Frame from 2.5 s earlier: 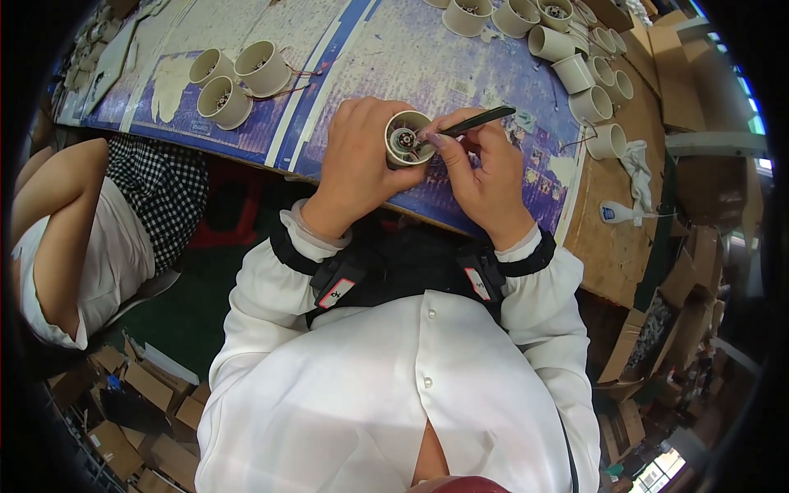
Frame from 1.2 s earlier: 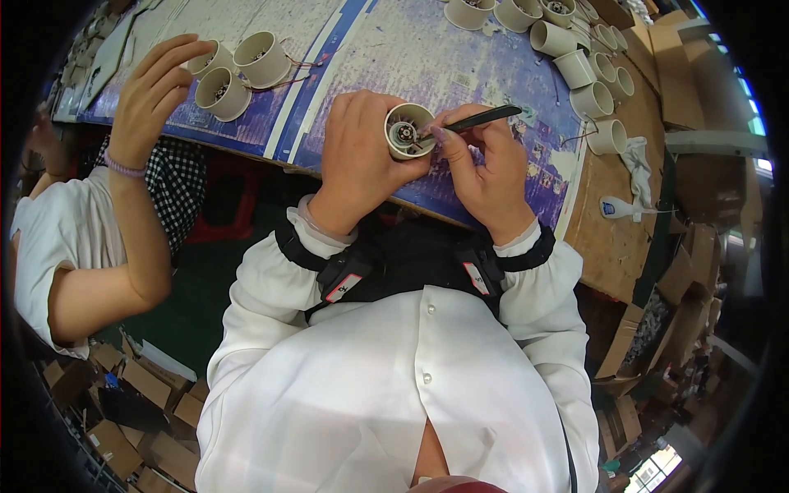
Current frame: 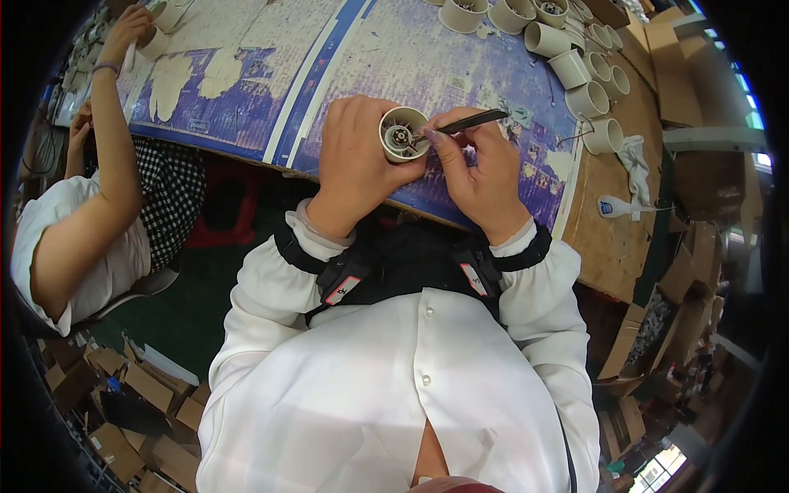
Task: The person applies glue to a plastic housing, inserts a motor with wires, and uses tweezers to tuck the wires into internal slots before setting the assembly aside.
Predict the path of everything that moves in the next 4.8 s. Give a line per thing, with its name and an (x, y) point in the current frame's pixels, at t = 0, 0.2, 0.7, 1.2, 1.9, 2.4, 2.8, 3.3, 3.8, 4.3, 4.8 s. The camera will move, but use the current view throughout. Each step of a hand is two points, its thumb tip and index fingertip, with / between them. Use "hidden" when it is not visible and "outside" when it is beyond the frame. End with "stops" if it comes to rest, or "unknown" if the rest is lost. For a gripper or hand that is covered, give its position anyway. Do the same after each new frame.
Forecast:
dark green tweezers: (459, 126) (460, 125) (467, 125) (460, 125) (466, 131) (462, 130) (452, 136) (459, 132) (496, 127) (543, 191) (521, 190)
right hand: (431, 134)/(435, 122) (432, 134)/(435, 122) (432, 135)/(435, 124) (432, 133)/(436, 123) (438, 136)/(443, 125) (432, 138)/(436, 127) (428, 139)/(431, 129) (430, 139)/(434, 129) (462, 130)/(461, 119) (552, 197)/(554, 182) (602, 232)/(600, 237)

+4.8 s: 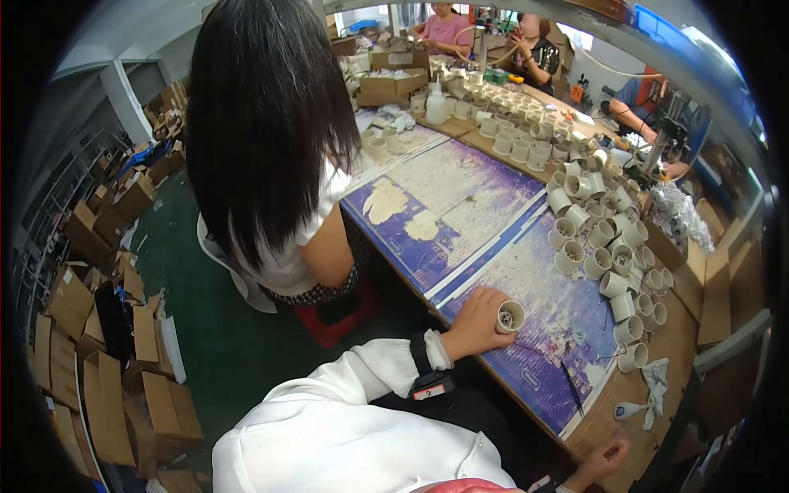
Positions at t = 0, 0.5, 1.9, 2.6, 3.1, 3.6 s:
small glue bottle with long nozzle: (627, 410) (627, 410) (574, 387) (551, 391) stops
right hand: (616, 437)/(613, 442) (627, 445)/(633, 446) (566, 389)/(578, 378) (544, 397)/(556, 387) stops

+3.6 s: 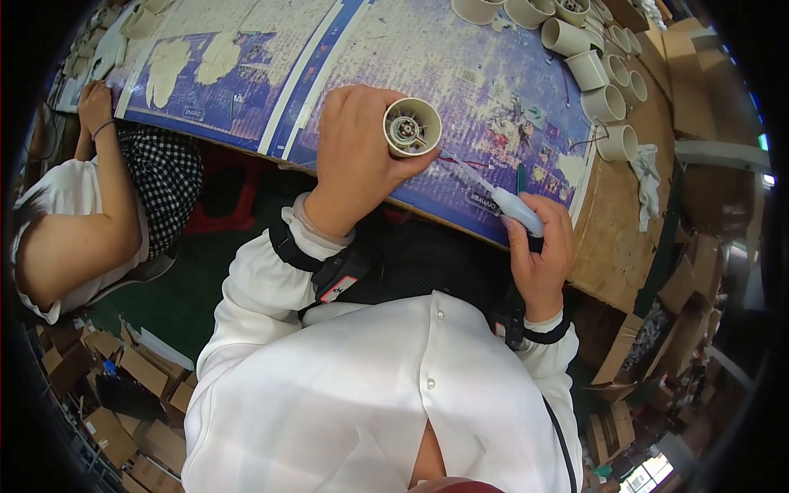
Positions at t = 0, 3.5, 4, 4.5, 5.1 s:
cream plastic motor housing with wires: (412, 127) (419, 130) (410, 125) (388, 113) (233, 48)
small glue bottle with long nozzle: (518, 212) (522, 228) (548, 225) (628, 225) (624, 227)
left hand: (425, 146)/(409, 107) (430, 150)/(409, 108) (428, 151)/(404, 103) (397, 150)/(382, 84) (252, 60)/(191, 45)
right hand: (510, 215)/(525, 198) (509, 229)/(527, 217) (542, 230)/(558, 216) (633, 229)/(632, 201) (616, 225)/(635, 221)

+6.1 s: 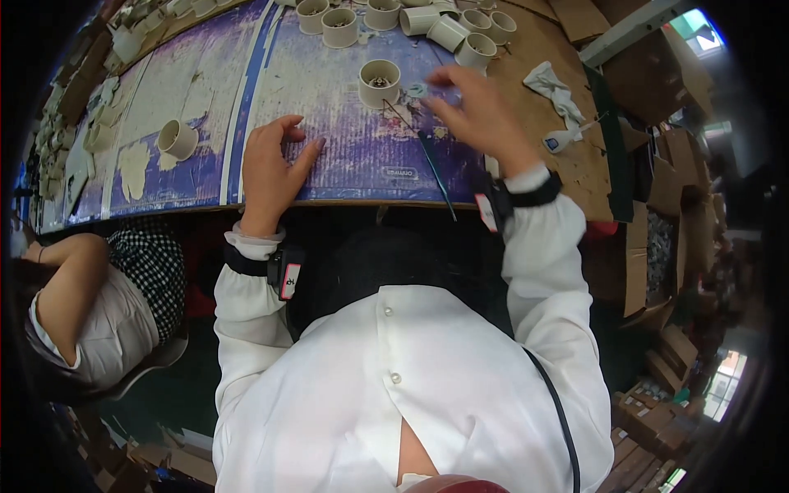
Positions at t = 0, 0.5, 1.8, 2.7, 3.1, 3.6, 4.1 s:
cream plastic motor housing with wires: (380, 83) (380, 83) (336, 151) (333, 153) (329, 154) (314, 143) (320, 137)
dark green tweezers: (436, 173) (451, 135) (455, 125) stops
left hand: (316, 144)/(299, 119) (315, 146)/(298, 121) (348, 166)/(339, 123) (342, 166)/(337, 124) (339, 166)/(332, 125) (336, 156)/(310, 115) (305, 112)/(325, 119)
right hand: (427, 111)/(429, 90) (471, 137)/(458, 123) (374, 144)/(366, 134) (369, 146)/(366, 136) (368, 151)/(365, 139) (360, 142)/(360, 133) (357, 138)/(346, 130)

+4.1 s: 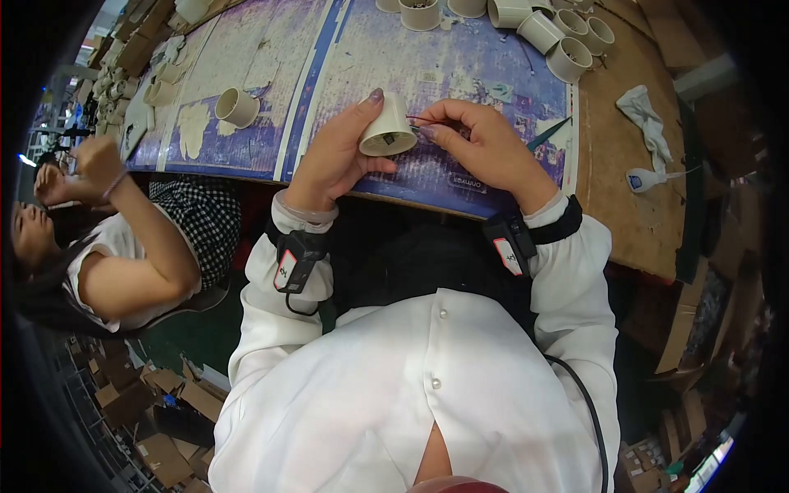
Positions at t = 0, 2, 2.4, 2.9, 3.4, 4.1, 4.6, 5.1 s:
cream plastic motor housing with wires: (387, 127) (394, 145) (384, 132) (406, 124) (396, 132) (391, 121) (398, 111) (406, 113)
left hand: (373, 98)/(397, 106) (408, 168)/(386, 115) (398, 151)/(379, 93) (408, 145)/(392, 92) (418, 151)/(393, 106) (415, 142)/(388, 97) (416, 131)/(393, 94) (415, 137)/(388, 99)
right hand: (427, 134)/(417, 123) (426, 151)/(424, 140) (429, 137)/(420, 126) (435, 143)/(421, 130) (434, 148)/(415, 128) (429, 145)/(419, 134) (437, 139)/(435, 115) (499, 143)/(487, 117)

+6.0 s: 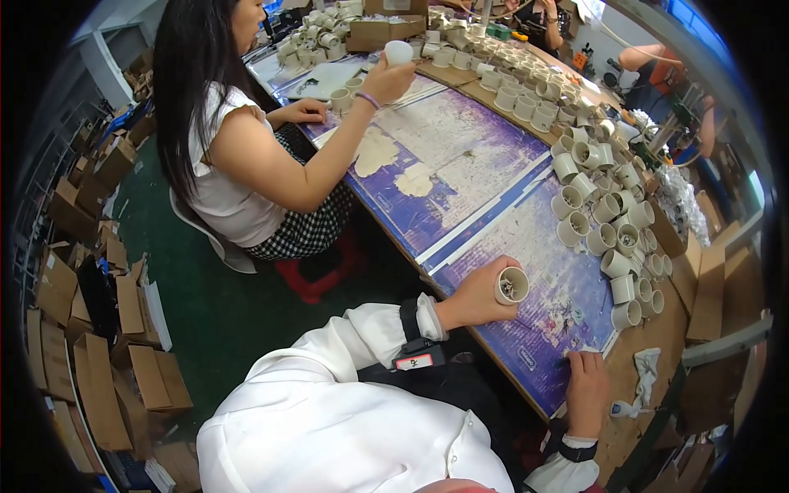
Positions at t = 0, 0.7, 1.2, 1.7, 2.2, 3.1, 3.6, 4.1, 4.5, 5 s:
cream plastic motor housing with wires: (512, 285) (508, 294) (501, 299) stops
dark green tweezers: (574, 354) (582, 339) (566, 357) (575, 354) (556, 307) (563, 330) (556, 337) stops
left hand: (515, 307)/(519, 273) (506, 314)/(518, 281) (503, 316)/(513, 287) stops
right hand: (573, 372)/(573, 357) (570, 366)/(567, 351) (577, 361)/(572, 343) (566, 353)/(568, 340) (537, 309)/(542, 301) (556, 339)/(563, 340) (654, 367)/(670, 356) unknown

